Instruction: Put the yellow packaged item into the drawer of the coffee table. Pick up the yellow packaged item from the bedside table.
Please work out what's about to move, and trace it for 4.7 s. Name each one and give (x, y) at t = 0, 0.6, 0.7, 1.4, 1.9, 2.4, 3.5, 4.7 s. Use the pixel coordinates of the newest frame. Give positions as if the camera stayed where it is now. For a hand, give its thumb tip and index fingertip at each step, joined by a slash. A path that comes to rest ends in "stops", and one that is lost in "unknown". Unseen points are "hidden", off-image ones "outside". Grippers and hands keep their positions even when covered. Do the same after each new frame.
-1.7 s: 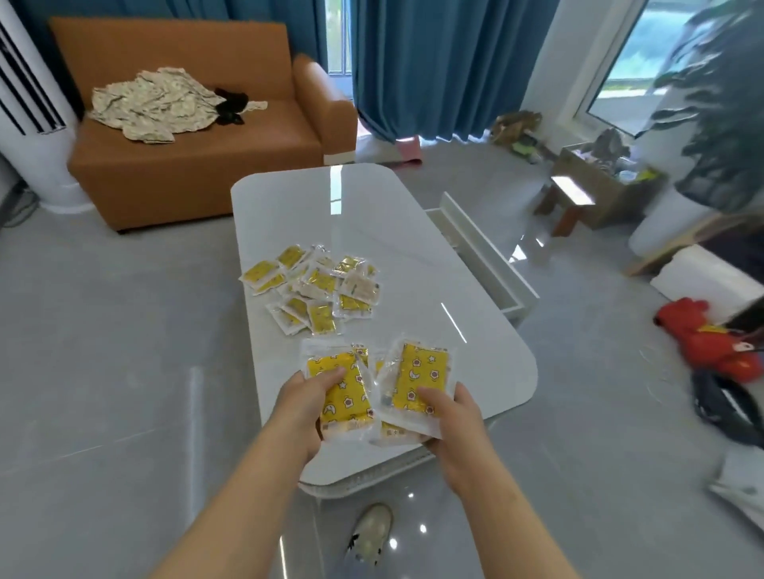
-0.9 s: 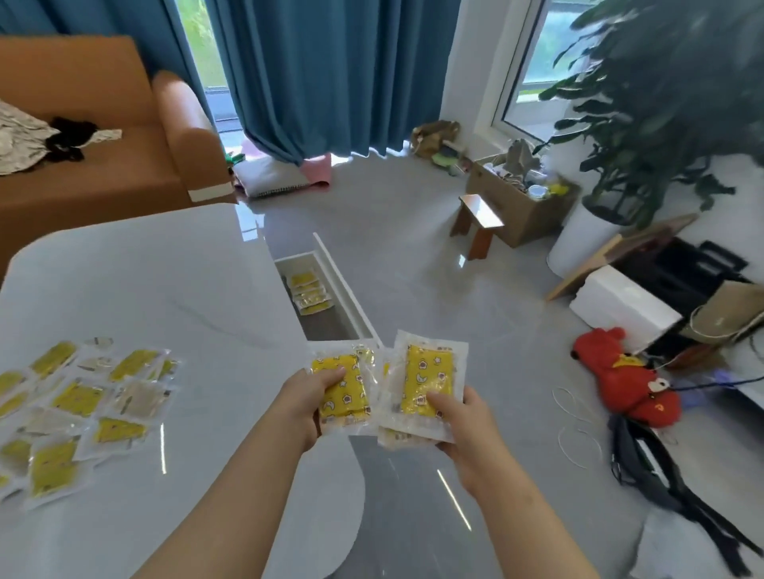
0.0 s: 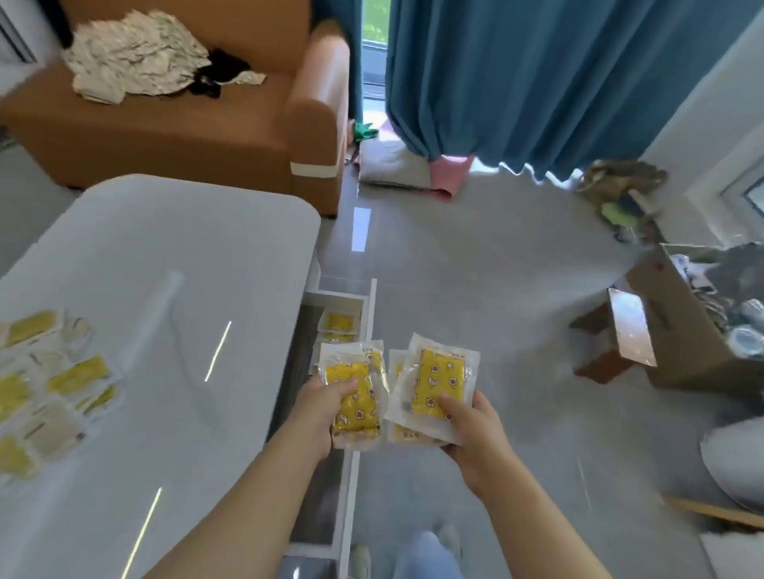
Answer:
bunch of yellow packets: (355, 393) (324, 379) (326, 389) (308, 413) (326, 402) (322, 403) (307, 388) hidden
bunch of yellow packets: (434, 387) (351, 331) (349, 340) (321, 365) (329, 369) (330, 362) (313, 339) hidden
left hand: (361, 378)/(357, 370) (318, 364)/(315, 371) (313, 374)/(310, 390) (298, 409)/(297, 411) (315, 398)/(313, 400) (320, 401)/(289, 413) (287, 401)/(273, 400) outside
right hand: (438, 395)/(437, 385) (358, 327)/(350, 323) (354, 336)/(346, 334) (323, 358)/(317, 358) (329, 352)/(334, 356) (330, 356)/(307, 352) (305, 376)/(290, 374) outside

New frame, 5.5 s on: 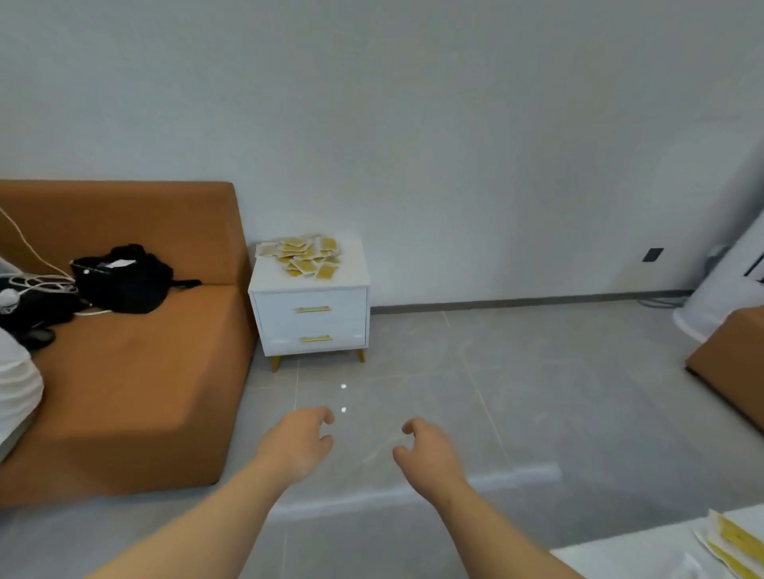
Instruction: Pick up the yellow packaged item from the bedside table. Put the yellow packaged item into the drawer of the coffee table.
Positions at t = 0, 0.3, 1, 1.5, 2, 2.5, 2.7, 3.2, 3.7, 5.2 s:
bunch of yellow packets: hidden (294, 242) (294, 242) (294, 242) (294, 243) (298, 250) (292, 250) (290, 260) (289, 261) (344, 179)
bunch of yellow packets: hidden (327, 243) (327, 243) (327, 243) (327, 245) (326, 248) (321, 237) (317, 256) (315, 258) (394, 205)
left hand: (329, 430)/(332, 411) (316, 322)/(320, 314) (301, 235)/(301, 235) (297, 226)/(295, 219) (307, 253)/(301, 240) (294, 257)/(302, 246) (288, 256)/(293, 241) (293, 264)/(293, 253) (298, 263)/(288, 257) (344, 172)/(350, 172)
right hand: (398, 443)/(404, 424) (367, 330)/(374, 323) (333, 238)/(336, 238) (313, 233)/(325, 234) (303, 249)/(321, 240) (319, 245)/(318, 245) (314, 226)/(315, 237) (309, 252)/(325, 246) (309, 255)/(322, 246) (388, 199)/(390, 190)

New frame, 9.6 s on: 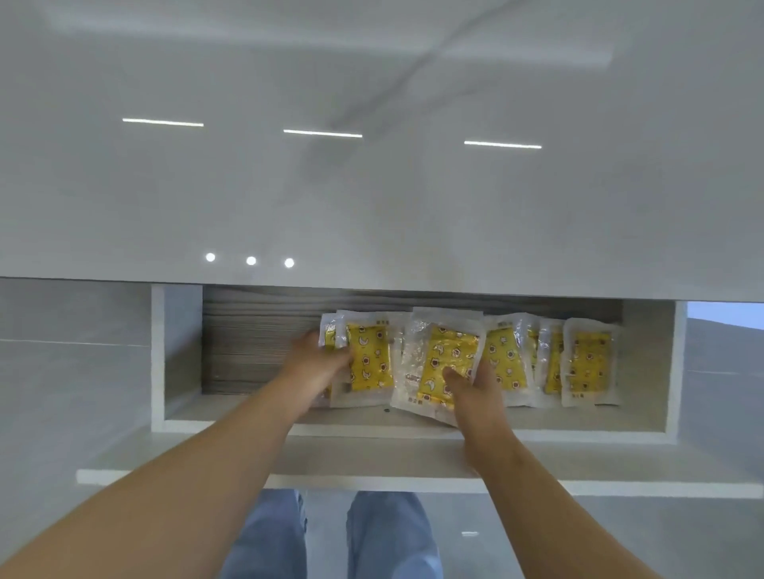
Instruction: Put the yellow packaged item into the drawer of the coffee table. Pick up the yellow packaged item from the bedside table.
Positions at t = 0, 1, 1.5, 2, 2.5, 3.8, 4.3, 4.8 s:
bunch of yellow packets: (364, 357) (279, 361) (284, 353) (270, 364) (270, 364) hidden hidden hidden
bunch of yellow packets: (443, 364) (352, 344) (345, 355) (339, 365) (339, 365) hidden hidden hidden
left hand: (347, 347)/(352, 344) (262, 341)/(260, 291) (278, 363)/(278, 292) (197, 356)/(213, 314) unknown
right hand: (448, 361)/(471, 343) (358, 346)/(361, 334) (359, 355)/(379, 332) (307, 377)/(325, 355) unknown

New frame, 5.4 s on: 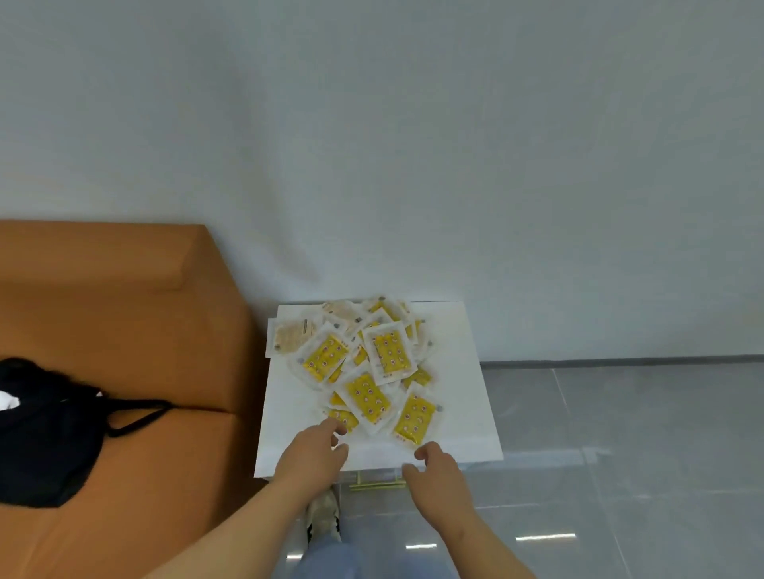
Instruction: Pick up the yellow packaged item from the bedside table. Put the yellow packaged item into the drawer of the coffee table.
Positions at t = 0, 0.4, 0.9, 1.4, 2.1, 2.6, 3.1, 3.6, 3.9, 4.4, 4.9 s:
bunch of yellow packets: (368, 396) (368, 396) (366, 393) (335, 378) (337, 363) (370, 405) (381, 403) (417, 398) (518, 417) outside hidden
bunch of yellow packets: (414, 419) (414, 419) (411, 418) (410, 397) (423, 370) (412, 437) (420, 441) (503, 452) (668, 530) hidden hidden
left hand: (343, 438)/(345, 425) (358, 401)/(330, 378) (374, 403)/(342, 373) (346, 383)/(327, 376) (354, 375)/(344, 373) (374, 405)/(355, 388) (375, 403)/(371, 388) (417, 394)/(419, 376) (517, 410)/(527, 395) unknown
right hand: (406, 460)/(414, 450) (400, 419)/(436, 389) (402, 412)/(418, 380) (402, 389)/(422, 367) (417, 358)/(421, 358) (410, 425)/(411, 423) (419, 427)/(421, 428) (496, 436)/(501, 424) (681, 530)/(690, 511) unknown

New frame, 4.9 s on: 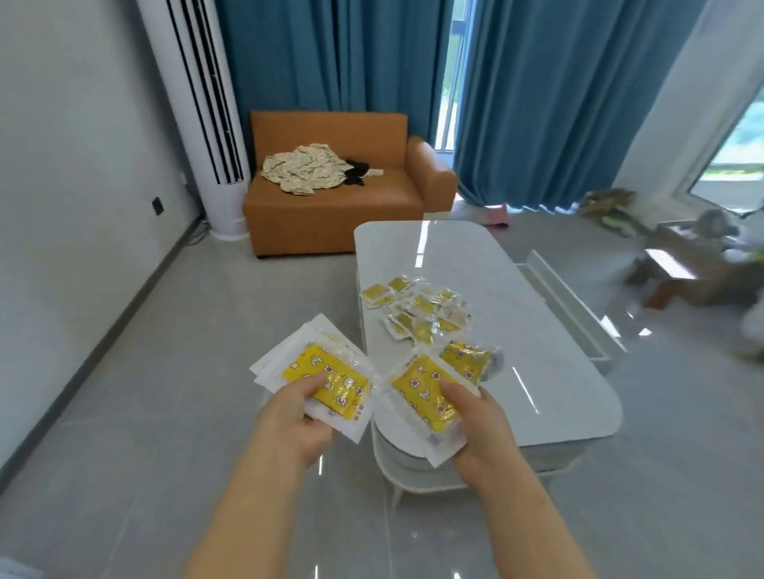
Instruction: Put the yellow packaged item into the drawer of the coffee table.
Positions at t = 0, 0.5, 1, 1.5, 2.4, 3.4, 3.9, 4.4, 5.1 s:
bunch of yellow packets: (322, 377) (575, 329) (645, 257) (690, 239) (588, 215) (577, 318) (570, 353) (559, 339) (560, 356)
bunch of yellow packets: (432, 393) (664, 362) (719, 274) (723, 239) (590, 213) (563, 302) (553, 332) (547, 328) (547, 327)
left hand: (335, 375)/(334, 362) (584, 327)/(578, 320) (655, 257)/(644, 255) (699, 239)/(692, 238) (593, 220)/(589, 217) (572, 314)/(566, 319) (563, 355)/(558, 348) (554, 340)/(544, 343) (559, 356)/(546, 360)
right hand: (433, 387)/(433, 377) (666, 356)/(668, 349) (719, 270)/(723, 267) (728, 234)/(716, 235) (593, 208)/(584, 213) (561, 299)/(554, 301) (550, 331)/(546, 330) (548, 325)/(541, 329) (547, 324)/(540, 325)

